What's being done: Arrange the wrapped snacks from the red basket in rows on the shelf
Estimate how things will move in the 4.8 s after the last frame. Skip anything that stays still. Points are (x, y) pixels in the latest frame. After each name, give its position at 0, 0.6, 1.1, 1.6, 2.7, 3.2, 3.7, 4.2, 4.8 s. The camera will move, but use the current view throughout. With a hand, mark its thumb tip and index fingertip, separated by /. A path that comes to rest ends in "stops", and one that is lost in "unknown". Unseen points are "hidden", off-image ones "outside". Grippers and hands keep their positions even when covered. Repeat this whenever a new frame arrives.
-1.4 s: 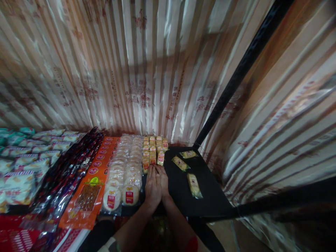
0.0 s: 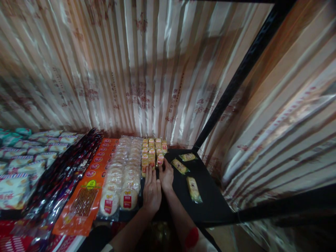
left hand: (156, 181)/(155, 169) (159, 181)/(160, 167) (160, 178)/(160, 165) (158, 177)/(158, 165) (159, 177)/(158, 164) (160, 178)/(159, 166) (160, 181)/(161, 170) (164, 216)/(166, 204) unknown
right hand: (162, 165)/(163, 159) (165, 160)/(164, 156) (165, 157)/(162, 153) (164, 154)/(161, 151) (165, 156)/(164, 151) (166, 164)/(161, 160) (168, 173)/(164, 168) (165, 209)/(161, 199) outside/(140, 249)

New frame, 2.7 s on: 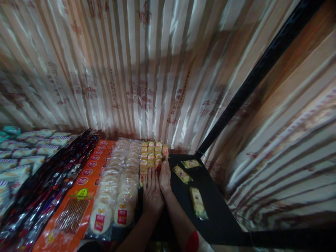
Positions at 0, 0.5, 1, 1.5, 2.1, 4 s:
left hand: (158, 187)/(158, 172) (160, 188)/(159, 174) (160, 192)/(162, 179) (164, 237)/(167, 221) unknown
right hand: (166, 163)/(165, 157) (167, 173)/(161, 167) (169, 184)/(164, 176) (165, 229)/(161, 215) outside (131, 246)/(127, 240)

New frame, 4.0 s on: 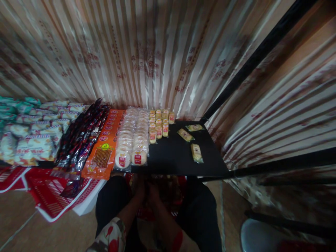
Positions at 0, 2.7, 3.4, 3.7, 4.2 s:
small yellow wrapped snack with red label: hidden (165, 190) (168, 179) (168, 170) (168, 158)
left hand: (140, 175)/(140, 174) (161, 191)/(165, 189) (163, 180)/(164, 179) (161, 174)/(164, 175) (163, 166)/(165, 161)

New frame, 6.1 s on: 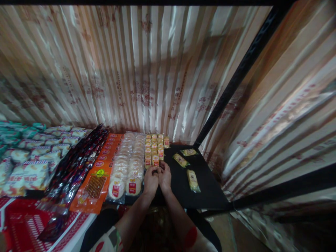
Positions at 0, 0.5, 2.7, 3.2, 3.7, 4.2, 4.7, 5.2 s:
small yellow wrapped snack with red label: hidden hidden hidden (156, 228) (157, 232) (162, 234) (160, 232) (161, 231)
left hand: (155, 175)/(158, 169) (154, 176)/(158, 170) (145, 227)/(149, 221) (145, 233)/(150, 223) (148, 233)/(156, 223) (151, 229)/(156, 223) (146, 225)/(149, 225) (150, 229)/(150, 231)
right hand: (159, 168)/(160, 162) (158, 169)/(158, 164) (159, 221)/(156, 216) (165, 225)/(165, 227) unknown

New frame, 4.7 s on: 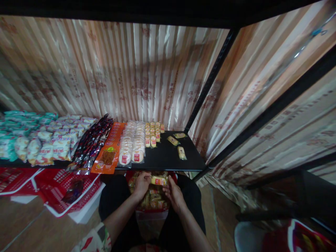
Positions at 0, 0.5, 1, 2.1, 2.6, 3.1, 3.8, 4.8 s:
small yellow wrapped snack with red label: (159, 181) (159, 179) (162, 174) (163, 157) (162, 153) (163, 147) (161, 142) (159, 141)
left hand: (149, 178)/(151, 178) (152, 180)/(152, 181) (155, 177)/(153, 178) (158, 164)/(161, 159) (158, 160)/(161, 155) (161, 152)/(162, 149) (159, 148)/(160, 145) (158, 148)/(159, 145)
right hand: (169, 176)/(165, 182) (165, 175)/(164, 177) (163, 174)/(165, 173) (165, 157)/(165, 155) (165, 154)/(164, 151) (165, 149)/(165, 146) (164, 144)/(163, 140) (162, 142)/(162, 139)

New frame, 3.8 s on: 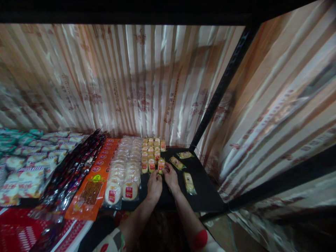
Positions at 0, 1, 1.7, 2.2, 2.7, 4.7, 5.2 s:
left hand: (158, 176)/(159, 171) (156, 177)/(158, 170) (154, 179)/(157, 171) (152, 175)/(154, 169) (152, 180)/(153, 173) unknown
right hand: (164, 169)/(163, 163) (162, 166)/(162, 160) (160, 167)/(162, 160) (160, 167)/(162, 162) (161, 171)/(165, 165) (141, 244)/(138, 248) (143, 250)/(141, 246)

